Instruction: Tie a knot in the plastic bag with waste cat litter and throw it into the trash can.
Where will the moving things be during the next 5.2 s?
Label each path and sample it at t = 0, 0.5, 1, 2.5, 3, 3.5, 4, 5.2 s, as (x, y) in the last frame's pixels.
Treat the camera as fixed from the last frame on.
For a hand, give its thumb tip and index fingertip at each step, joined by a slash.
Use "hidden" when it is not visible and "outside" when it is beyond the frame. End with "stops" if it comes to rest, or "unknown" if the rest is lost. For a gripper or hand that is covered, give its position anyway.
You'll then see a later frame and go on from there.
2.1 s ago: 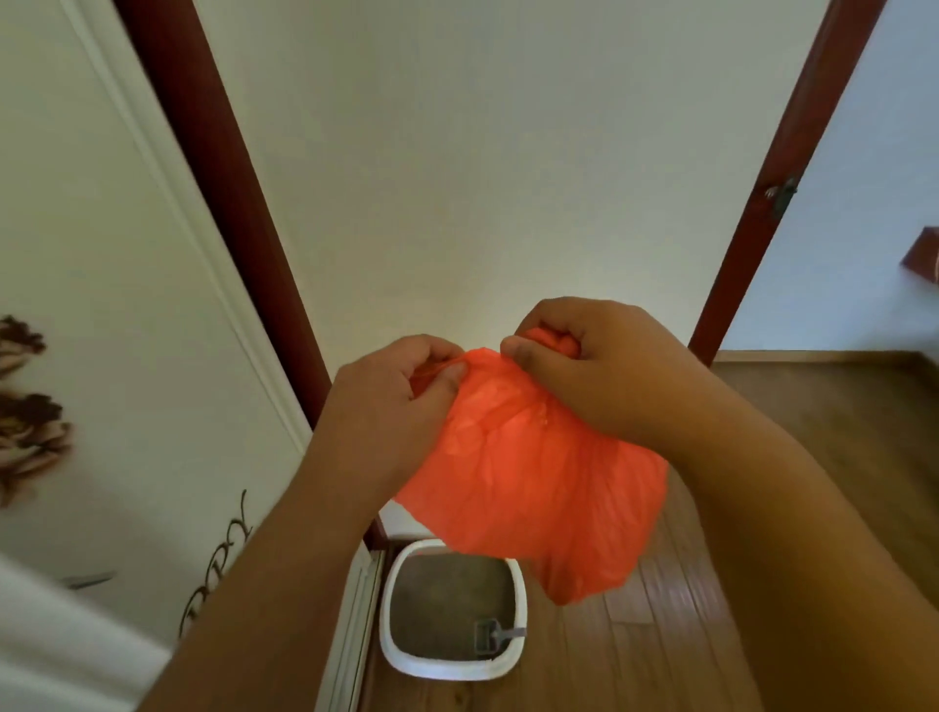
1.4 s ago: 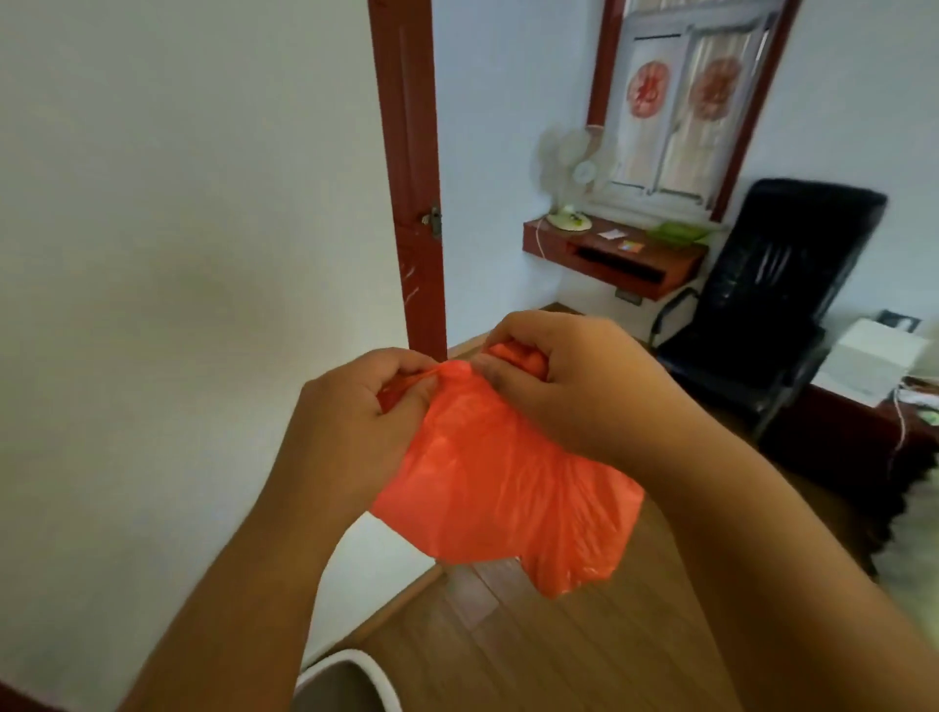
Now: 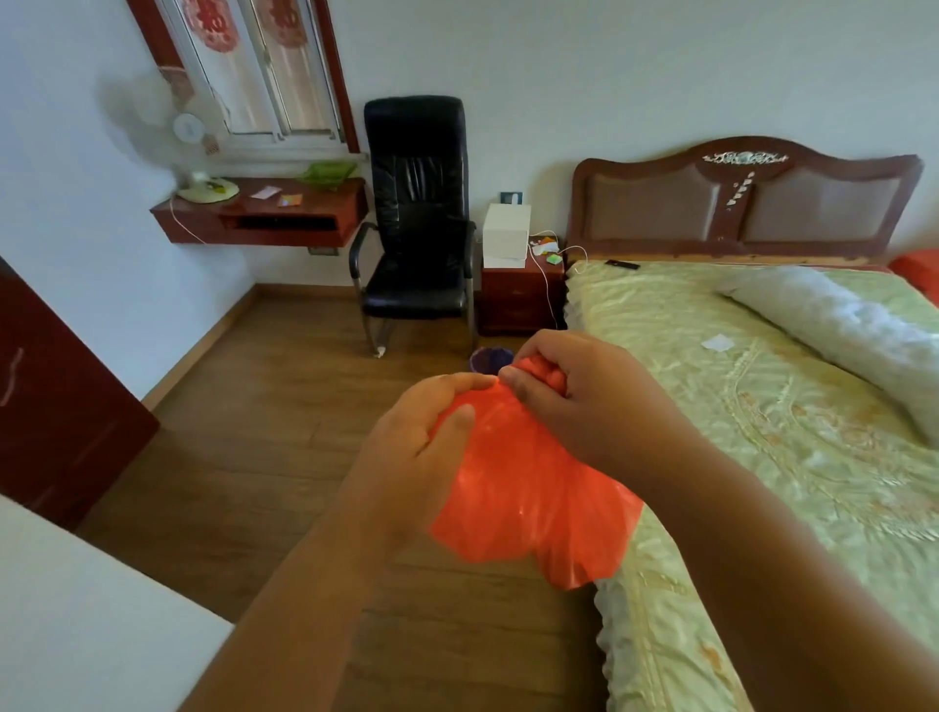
red plastic bag of waste litter: (531, 484) (443, 344) (368, 250) (458, 167) (466, 171) (494, 175) (497, 208) (492, 315)
left hand: (476, 400)/(494, 371) (471, 324)/(470, 306) (401, 254)/(403, 240) (466, 174)/(471, 172) (470, 182)/(477, 174) (491, 186)/(495, 178) (491, 222)/(495, 217) (486, 324)/(486, 316)
right hand: (504, 372)/(511, 377) (440, 290)/(443, 291) (389, 239)/(392, 228) (462, 168)/(462, 160) (470, 180)/(473, 167) (495, 182)/(498, 170) (500, 216)/(501, 209) (496, 318)/(497, 313)

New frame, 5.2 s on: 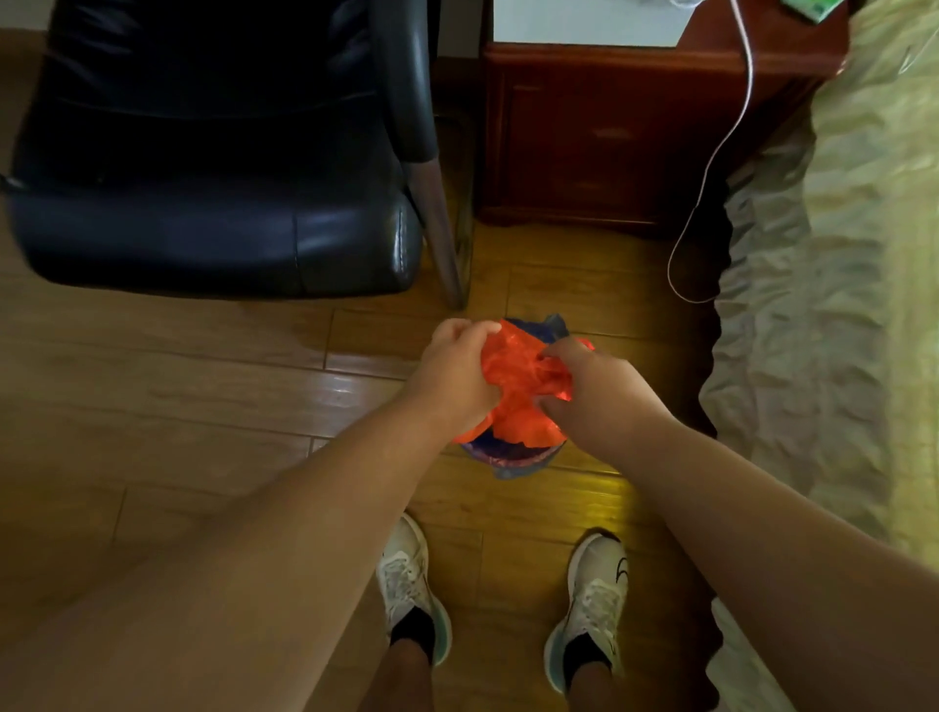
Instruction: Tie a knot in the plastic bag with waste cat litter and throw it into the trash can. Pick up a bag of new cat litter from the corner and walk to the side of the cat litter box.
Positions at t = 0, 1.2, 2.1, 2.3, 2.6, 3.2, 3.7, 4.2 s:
red plastic bag of waste litter: (519, 386) (517, 395) (510, 409) (510, 409) (510, 409) hidden hidden hidden
left hand: (494, 390)/(495, 327) (505, 415)/(498, 404) (498, 341)/(495, 318) (534, 214)/(526, 196) unknown
right hand: (539, 395)/(542, 347) (535, 404)/(533, 381) (520, 341)/(520, 338) (551, 210)/(571, 169) unknown

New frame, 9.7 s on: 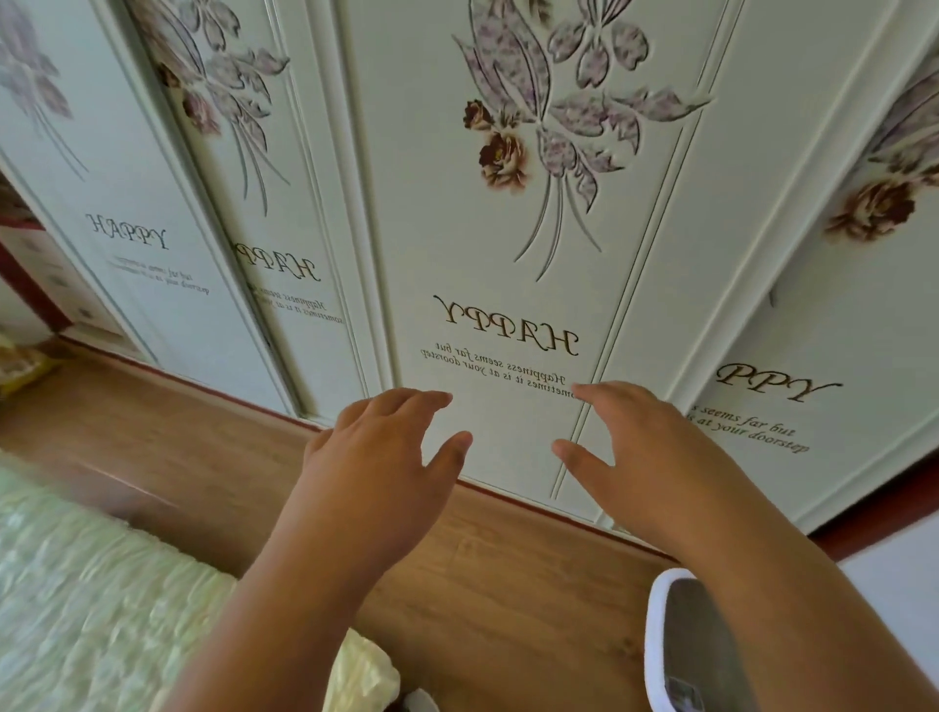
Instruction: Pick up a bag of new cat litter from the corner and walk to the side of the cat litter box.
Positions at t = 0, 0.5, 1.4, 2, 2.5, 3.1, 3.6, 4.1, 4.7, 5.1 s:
left hand: (468, 426)/(454, 379) (410, 260)/(405, 242) (244, 209)/(211, 209) (173, 202)/(144, 203) (66, 179)/(41, 178) outside outside outside outside outside
right hand: (558, 432)/(572, 370) (466, 282)/(482, 248) (277, 205)/(260, 187) (214, 202)/(197, 185) (113, 181)/(101, 162) (2, 168)/outside outside outside outside outside

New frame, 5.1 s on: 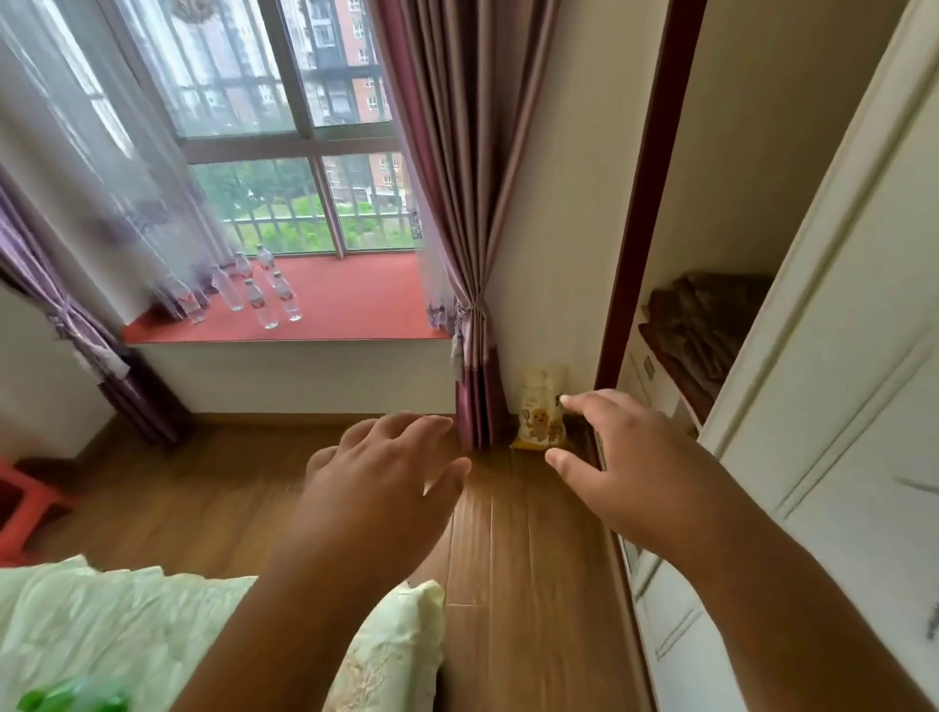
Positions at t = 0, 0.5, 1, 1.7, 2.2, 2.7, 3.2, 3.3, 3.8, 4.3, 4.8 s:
left hand: (468, 451)/(456, 408) (516, 316)/(499, 299) (520, 237)/(513, 226) (494, 207)/(491, 201) (494, 194)/(484, 193) (517, 212)/(514, 207) (529, 241)/(526, 238) (529, 250)/(526, 247) (528, 325)/(527, 325) (528, 366)/(523, 360) (524, 385)/(523, 385)
right hand: (546, 443)/(557, 382) (573, 317)/(574, 279) (573, 241)/(586, 219) (530, 208)/(541, 194) (520, 196)/(521, 187) (536, 205)/(539, 199) (550, 236)/(555, 231) (550, 249)/(554, 245) (547, 327)/(550, 321) (545, 373)/(549, 364) (549, 390)/(552, 392)

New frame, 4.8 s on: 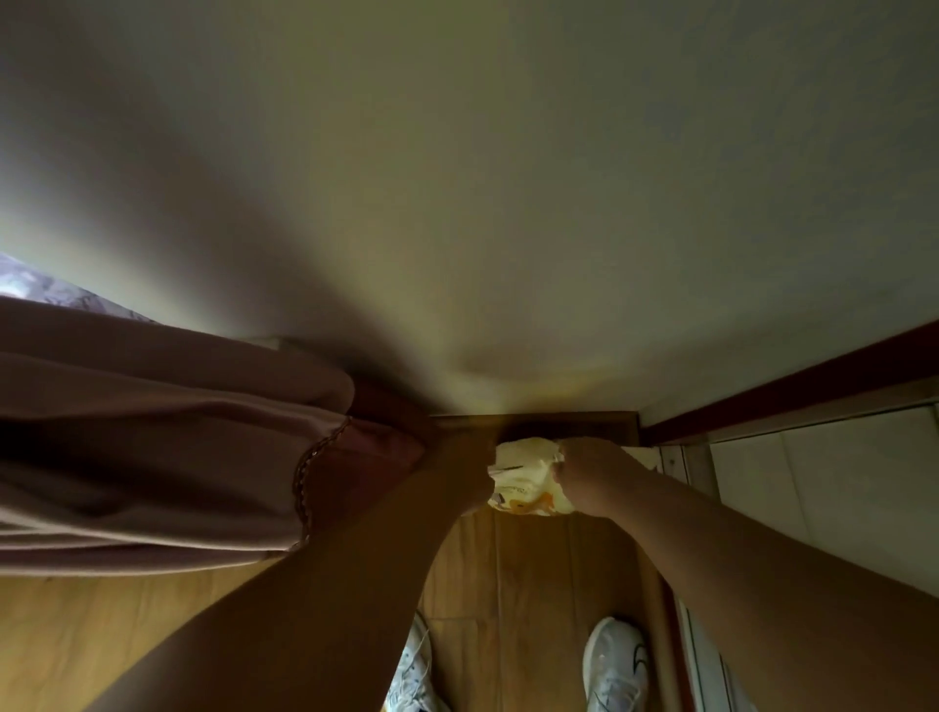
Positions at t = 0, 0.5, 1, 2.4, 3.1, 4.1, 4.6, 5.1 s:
yellow bag of new cat litter: (528, 477) (535, 480) (869, 408) hidden hidden hidden hidden hidden
left hand: (485, 470)/(485, 450) (486, 442)/(487, 444) unknown
right hand: (567, 478)/(573, 466) (604, 450)/(607, 476) unknown

